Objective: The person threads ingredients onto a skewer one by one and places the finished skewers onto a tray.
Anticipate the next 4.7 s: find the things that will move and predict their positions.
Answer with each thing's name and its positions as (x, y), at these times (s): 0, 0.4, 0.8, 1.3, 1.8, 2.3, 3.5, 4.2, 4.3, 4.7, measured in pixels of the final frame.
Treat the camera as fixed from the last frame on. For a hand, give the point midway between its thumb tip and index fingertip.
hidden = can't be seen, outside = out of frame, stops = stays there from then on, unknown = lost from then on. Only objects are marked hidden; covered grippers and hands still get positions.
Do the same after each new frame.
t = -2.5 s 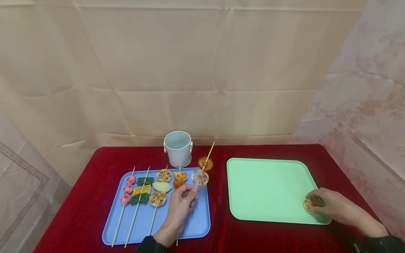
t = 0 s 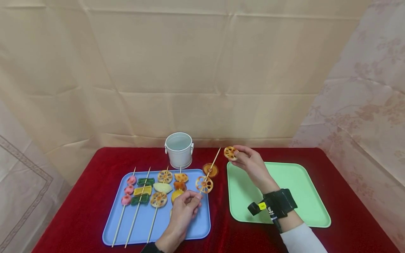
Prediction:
lotus root slice: (231, 153) (227, 148) (226, 146) (225, 146) (223, 149) (221, 155) (217, 158) (216, 154) stops
right hand: (235, 150) (231, 146) (230, 144) (230, 143) (227, 144) (224, 151) (221, 154) (210, 165) stops

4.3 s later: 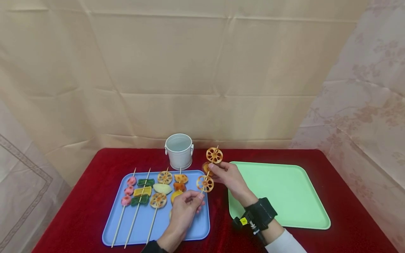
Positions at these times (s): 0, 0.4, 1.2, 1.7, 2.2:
wooden skewer with lotus root and mushroom: (207, 177) (208, 179) (210, 180) (205, 185) (199, 193)
lotus root slice: (215, 155) (217, 155) (217, 158) (208, 163) (200, 173)
left hand: (204, 195) (205, 195) (207, 194) (205, 203) (202, 209)
right hand: (209, 166) (209, 168) (217, 157) (213, 161) (221, 158)

